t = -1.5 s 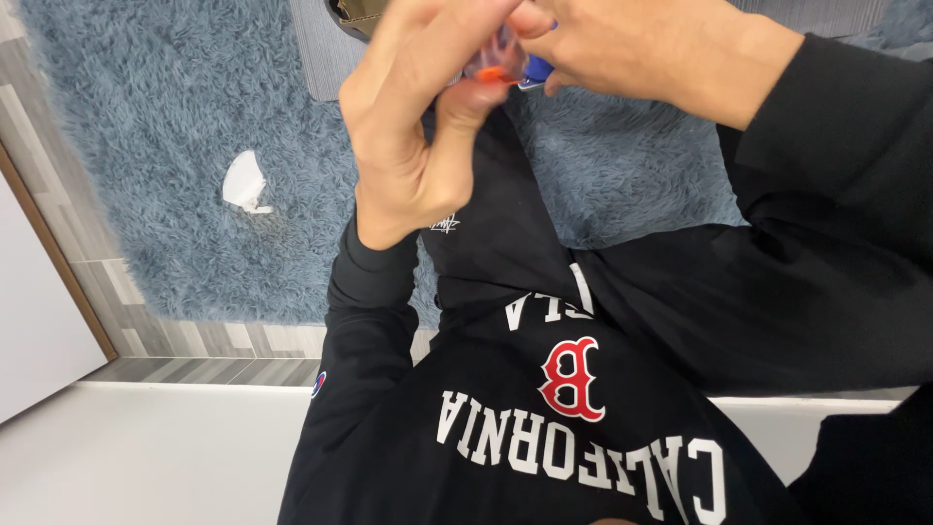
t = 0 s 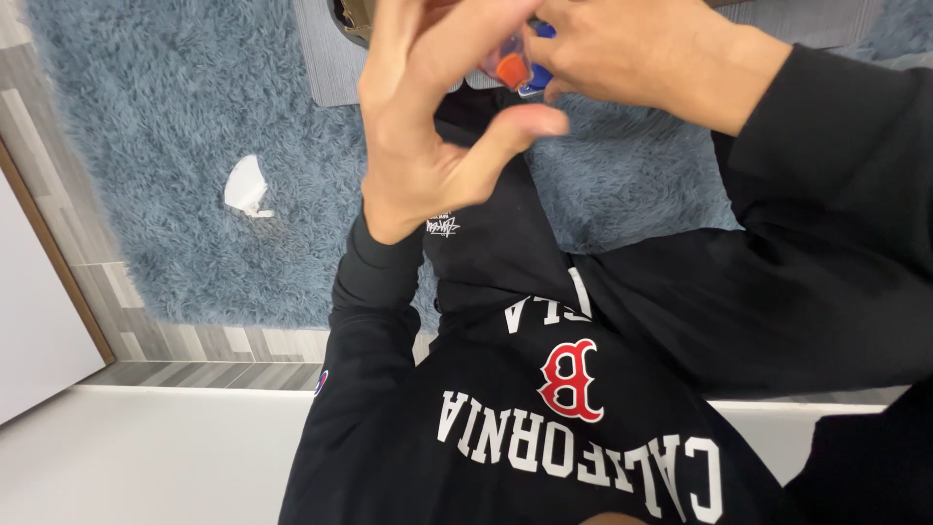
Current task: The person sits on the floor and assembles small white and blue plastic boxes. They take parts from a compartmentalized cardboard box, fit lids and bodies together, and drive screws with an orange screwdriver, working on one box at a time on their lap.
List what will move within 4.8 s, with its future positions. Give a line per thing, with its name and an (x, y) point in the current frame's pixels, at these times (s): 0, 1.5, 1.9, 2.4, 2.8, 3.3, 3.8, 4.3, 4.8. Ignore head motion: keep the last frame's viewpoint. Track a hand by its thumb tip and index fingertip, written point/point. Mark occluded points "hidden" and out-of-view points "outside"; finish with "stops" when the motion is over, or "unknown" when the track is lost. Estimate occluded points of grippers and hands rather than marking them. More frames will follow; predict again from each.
orange screwdriver: (509, 64) hidden hidden hidden hidden hidden (518, 115) hidden (622, 209)
white box with blue lid: (536, 70) (532, 58) (537, 33) (530, 58) (529, 58) (528, 58) (532, 41) (535, 23) (534, 53)
left hand: (545, 86)/outside (503, 32)/outside (554, 70)/outside (481, 26)/outside outside (466, 19)/outside (516, 98)/(569, 45) (489, 164)/(538, 104) (643, 207)/(672, 184)
right hand: (551, 38)/(565, 32) (549, 82)/(553, 23) (540, 59)/(550, 28) (549, 82)/(541, 21) (547, 79)/(536, 23) (543, 81)/(503, 1) (539, 87)/(546, 57) (543, 68)/(540, 32) (547, 86)/(536, 31)

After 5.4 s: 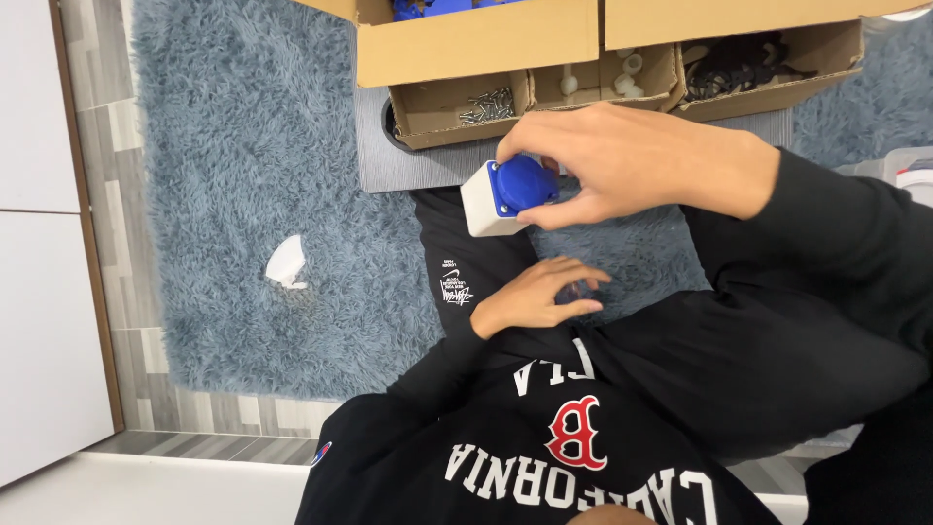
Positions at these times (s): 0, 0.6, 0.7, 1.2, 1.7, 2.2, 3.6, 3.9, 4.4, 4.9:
orange screwdriver: (574, 295) (577, 324) stops
white box with blue lid: (507, 194) (496, 209) (496, 213) (488, 195) (499, 191) (493, 191) (506, 154) (512, 147) (498, 154) (471, 150)
left hand: (600, 305)/(610, 279) (435, 199)/(521, 200) (435, 201)/(509, 190) (482, 226)/(456, 160) (506, 230)/(457, 150) (464, 215)/(463, 144) (514, 197)/(486, 131) (520, 197)/(469, 110) (470, 178)/(473, 121) (485, 207)/(427, 125)
right hand: (523, 222)/(507, 165) (535, 226)/(498, 188) (535, 224)/(495, 199) (511, 226)/(483, 143) (506, 217)/(487, 167) (512, 231)/(472, 166) (524, 149)/(496, 106) (527, 168)/(503, 102) (526, 173)/(496, 147) (491, 142)/(461, 106)

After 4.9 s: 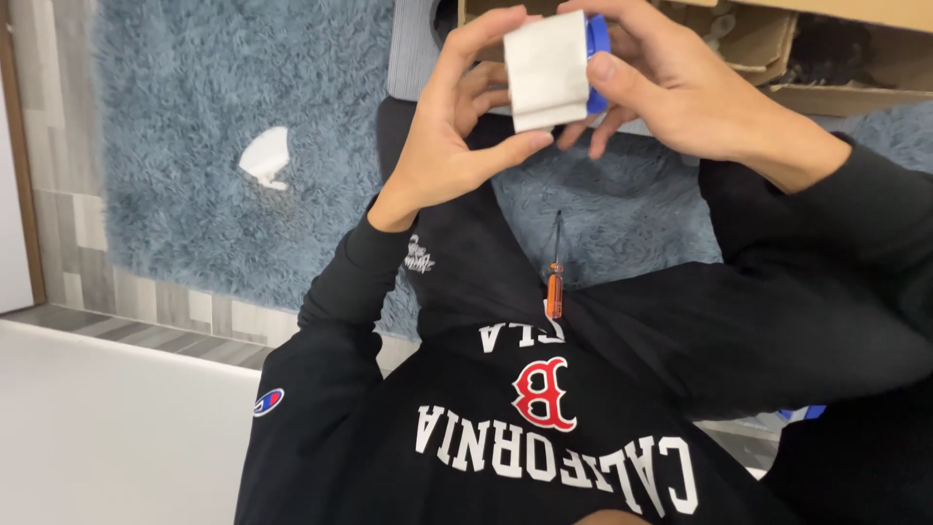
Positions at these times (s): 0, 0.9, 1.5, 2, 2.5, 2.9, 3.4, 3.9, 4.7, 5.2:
white box with blue lid: (555, 71) (608, 125) (835, 198) (816, 238) (730, 192) (711, 211) (630, 235) (668, 244) (648, 213) (562, 212)
left hand: (548, 142)/(518, 25) (567, 145)/(586, 55) (765, 289)/(800, 113) (777, 305)/(828, 161) (708, 244)/(776, 155) (689, 264)/(742, 155) (612, 238)/(640, 180) (660, 273)/(687, 204) (628, 213)/(631, 175) (553, 243)/(549, 184)
right hand: (587, 67)/(555, 13) (642, 182)/(652, 60) (805, 242)/(881, 143) (771, 306)/(876, 204) (793, 235)/(766, 142) (722, 234)/(761, 169) (623, 261)/(665, 210) (696, 262)/(698, 204) (658, 244)/(669, 222) (577, 214)/(583, 186)

